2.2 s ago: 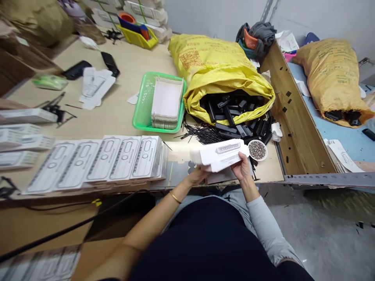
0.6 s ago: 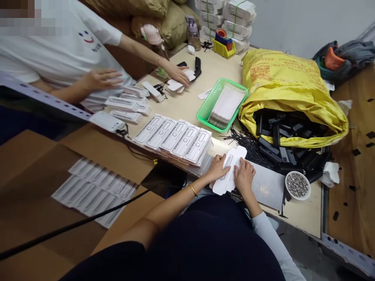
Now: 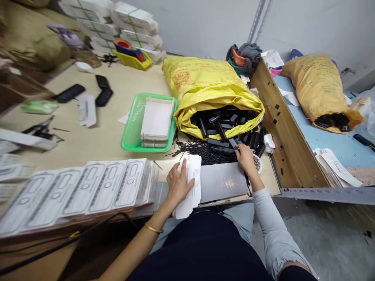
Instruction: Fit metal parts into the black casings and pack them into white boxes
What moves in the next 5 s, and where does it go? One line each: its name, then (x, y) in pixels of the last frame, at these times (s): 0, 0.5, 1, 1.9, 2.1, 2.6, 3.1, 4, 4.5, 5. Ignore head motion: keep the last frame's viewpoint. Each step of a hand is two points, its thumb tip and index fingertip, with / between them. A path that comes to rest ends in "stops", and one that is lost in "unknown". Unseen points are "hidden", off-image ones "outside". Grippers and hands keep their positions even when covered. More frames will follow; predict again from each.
stack of flat white boxes: (189, 186) (191, 177) stops
black plastic casing: hidden (222, 144) (222, 151) (226, 161) (227, 161) (220, 154) (224, 156) (220, 155) stops
white printed box: hidden hidden hidden hidden hidden hidden hidden (197, 189) (215, 192) (219, 192)
left hand: (193, 177)/(183, 161) (226, 151)/(232, 148) (223, 146)/(223, 143) (228, 158)/(227, 157) (229, 159)/(227, 157) (228, 162)/(224, 153) (231, 153)/(228, 154) (198, 176)/(213, 177) (222, 177)/(220, 163) (227, 177)/(214, 159)
right hand: (236, 151)/(235, 147) (252, 165)/(249, 165) (255, 163)/(253, 163) (244, 171)/(241, 172) (242, 172)/(240, 173) (249, 174)/(247, 172) (247, 171)/(246, 171) (210, 165)/(215, 165) (228, 168)/(221, 172) (227, 162)/(228, 163)

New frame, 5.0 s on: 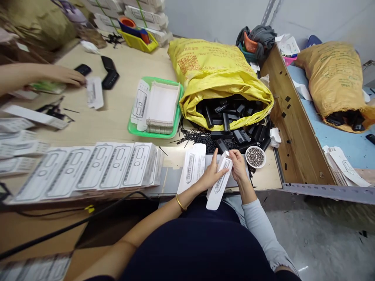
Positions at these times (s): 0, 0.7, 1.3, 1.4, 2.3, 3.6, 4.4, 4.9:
black plastic casing: (222, 146) (222, 146) (222, 146) (222, 146) (222, 146) (223, 146) (228, 153) hidden
white printed box: (220, 181) (215, 183) (214, 183) (216, 183) (215, 162) (221, 150) (229, 153) (227, 157)
left hand: (229, 167)/(216, 149) (227, 165)/(218, 147) (228, 166)/(221, 149) (230, 169)/(222, 149) (220, 168)/(218, 149) (227, 159)/(216, 137) (233, 160)/(228, 144) (235, 165)/(228, 145)
right hand: (230, 153)/(230, 154) (235, 157)/(230, 159) (234, 159)/(231, 160) (236, 158)/(234, 158) (225, 151)/(221, 149) (226, 147)/(223, 148) (236, 152)/(240, 145) (233, 157)/(231, 152)

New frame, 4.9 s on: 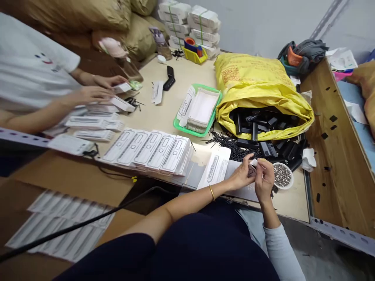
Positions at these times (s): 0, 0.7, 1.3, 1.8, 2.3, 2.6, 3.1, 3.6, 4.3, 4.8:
white printed box: (253, 168) (165, 138) (156, 144) stops
black plastic casing: hidden hidden (246, 136) (252, 154) (256, 165) (257, 166) (258, 157) (259, 162) (263, 161) (259, 159)
left hand: (258, 178)/(254, 155) (187, 140)/(174, 129) (246, 143)/(249, 141) (242, 157)/(249, 148) (248, 150)/(247, 153) (256, 171)/(253, 161) (249, 146)/(249, 147) (248, 149)/(252, 151) (252, 152)/(249, 148) (255, 150)/(251, 147)
right hand: (258, 169)/(257, 164) (274, 169)/(274, 165) (279, 174)/(276, 173) (272, 172)/(274, 169) (259, 172)/(259, 171) (272, 173)/(272, 172) (270, 174)/(269, 174) (273, 175)/(271, 176) (269, 178)/(269, 176) (277, 180)/(274, 180)

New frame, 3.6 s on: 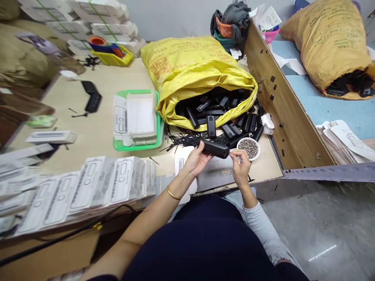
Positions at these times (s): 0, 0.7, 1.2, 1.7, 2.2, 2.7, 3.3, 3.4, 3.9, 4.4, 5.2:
black plastic casing: (215, 148) (208, 149) (210, 147) (207, 142) (210, 143) (210, 143) (210, 143) (210, 143) (210, 143) (210, 143) hidden
white printed box: hidden hidden hidden hidden (189, 172) (203, 183) (203, 176) (209, 183) (208, 185) (215, 173) (197, 151)
left hand: (203, 140)/(208, 141) (198, 143)/(198, 140) (205, 139)/(205, 137) (202, 143)/(199, 136) (189, 174)/(175, 153) (206, 181)/(220, 172) (209, 163)/(207, 149) (210, 163)/(209, 153) (214, 166)/(201, 148) (213, 180)/(213, 158) (201, 160)/(198, 144)
right hand: (233, 154)/(232, 156) (234, 158)/(235, 156) (243, 156)/(241, 157) (225, 156)/(225, 157) (196, 156)/(197, 154) (216, 156)/(219, 155) (212, 157)/(211, 153) (213, 156)/(213, 159) (213, 154)/(214, 154) (218, 152)/(216, 153) (217, 139)/(213, 135)

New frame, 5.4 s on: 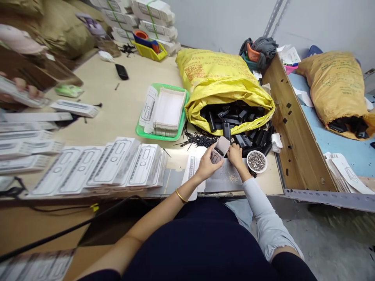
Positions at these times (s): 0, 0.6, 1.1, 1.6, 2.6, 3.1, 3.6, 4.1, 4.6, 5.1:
white printed box: (219, 152) (230, 155) (232, 160) (227, 159) (136, 152) stops
black plastic casing: (227, 131) (227, 131) (227, 131) (227, 131) (227, 131) (226, 131) (229, 148) (225, 157) (222, 141) (186, 119)
left hand: (223, 160)/(218, 142) (230, 163)/(228, 145) (231, 166)/(232, 153) (234, 167)/(226, 145) (215, 148)/(212, 132) (228, 137)/(223, 131) (225, 151)/(227, 144) (223, 159)/(224, 153) (223, 141)/(219, 139) unknown
right hand: (228, 150)/(227, 150) (241, 152)/(235, 152) (232, 154)/(235, 146) (231, 157)/(229, 154) (252, 161)/(252, 161) (254, 160)/(251, 158) (248, 159)/(246, 156) (259, 158)/(256, 157) stops

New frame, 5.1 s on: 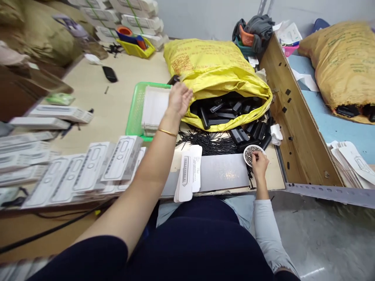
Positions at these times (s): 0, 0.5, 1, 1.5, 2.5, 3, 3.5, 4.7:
black plastic casing: (173, 118) (118, 92) (118, 92) (118, 92) (118, 92) (118, 92) hidden hidden
black plastic casing: hidden hidden hidden (248, 143) (226, 145) (222, 149) (223, 152) (211, 145)
right hand: (255, 155)/(252, 154) (256, 155)/(254, 153) (257, 155)/(255, 153) (258, 157)/(256, 156) (240, 156)/(238, 156) (238, 158)/(235, 159) (238, 158)/(237, 159) (205, 160)/(204, 155)

